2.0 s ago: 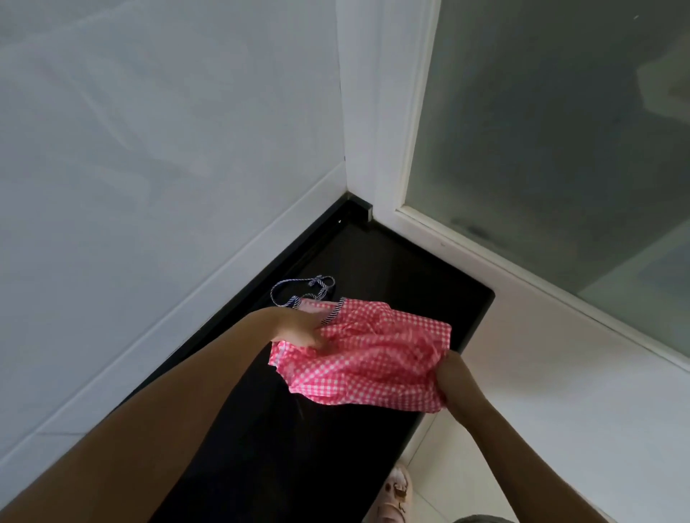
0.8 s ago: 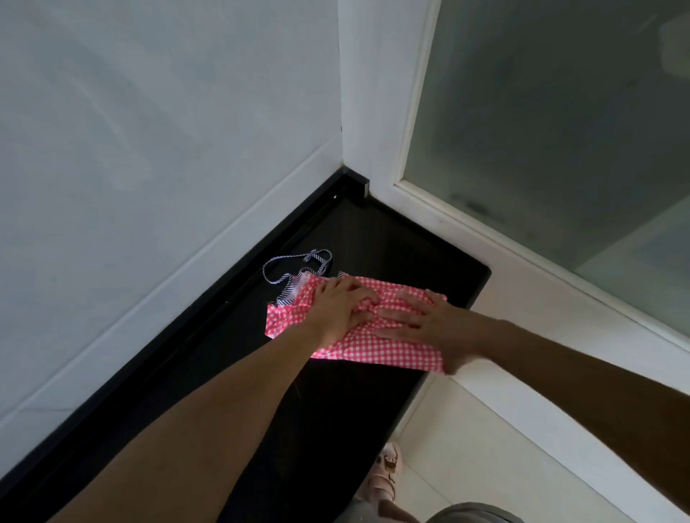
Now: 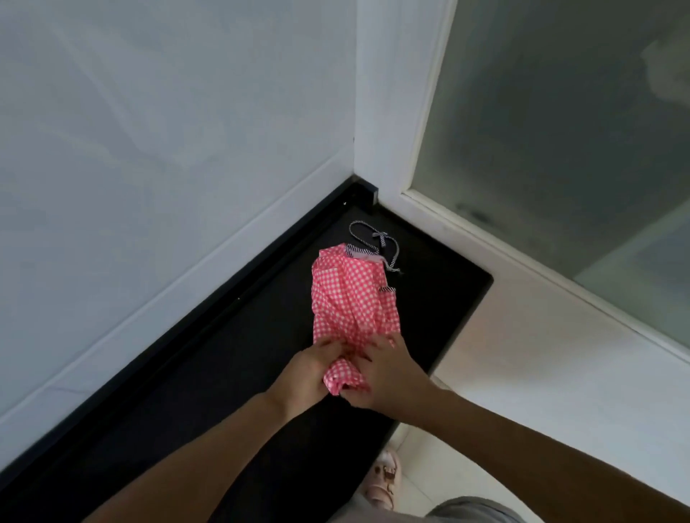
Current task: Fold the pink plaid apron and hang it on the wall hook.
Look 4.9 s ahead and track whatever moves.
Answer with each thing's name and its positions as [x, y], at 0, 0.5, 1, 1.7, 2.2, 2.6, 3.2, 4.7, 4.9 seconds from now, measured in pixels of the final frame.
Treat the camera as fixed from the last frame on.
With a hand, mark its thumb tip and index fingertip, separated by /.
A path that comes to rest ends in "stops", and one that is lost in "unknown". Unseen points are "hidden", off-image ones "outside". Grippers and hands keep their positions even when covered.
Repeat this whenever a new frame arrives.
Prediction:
pink plaid apron: [355, 313] [350, 304] [350, 303] [350, 292] [352, 280] [347, 302] [365, 332] [369, 307] [351, 282]
left hand: [350, 368]/[359, 351] [332, 323]/[341, 323] [335, 316]/[322, 309] [332, 290]/[336, 286] [344, 257]/[324, 251] [365, 308]/[350, 281] [363, 355]/[362, 323] [375, 298]/[385, 299] [354, 271]/[384, 269]
right hand: [337, 391]/[341, 365] [364, 319]/[365, 329] [369, 308]/[377, 295] [375, 310]/[377, 312] [378, 267]/[383, 285] [377, 276]/[378, 292] [424, 316]/[412, 302] [407, 332]/[405, 325] [426, 304]/[434, 314]

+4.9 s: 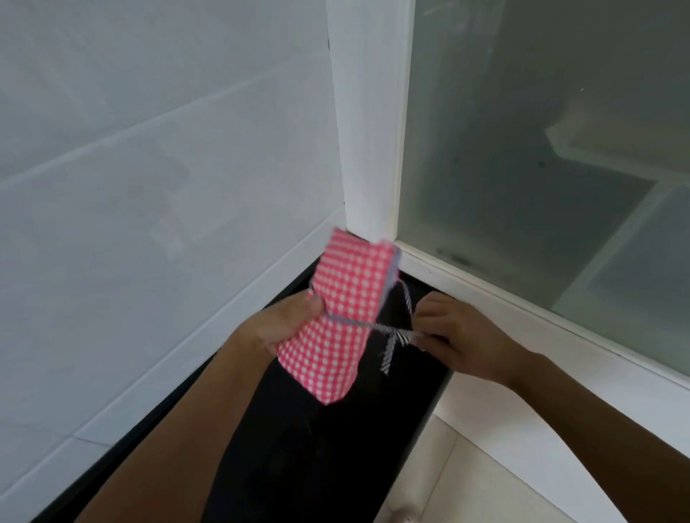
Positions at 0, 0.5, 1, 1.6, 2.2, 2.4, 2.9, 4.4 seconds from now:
pink plaid apron: [339, 318] [328, 272] [354, 269] [377, 337] [366, 286] [354, 286] [369, 191] outside
left hand: [334, 305]/[364, 305] [316, 261]/[348, 268] [349, 252]/[351, 250] [392, 351]/[387, 328] [378, 312]/[377, 277] [365, 307]/[361, 275] [362, 208]/[354, 138] outside
right hand: [403, 334]/[416, 344] [448, 286]/[428, 296] [436, 249]/[388, 257] [384, 311]/[385, 302] [408, 293]/[410, 258] [380, 281]/[369, 237] [369, 195]/[353, 115] outside

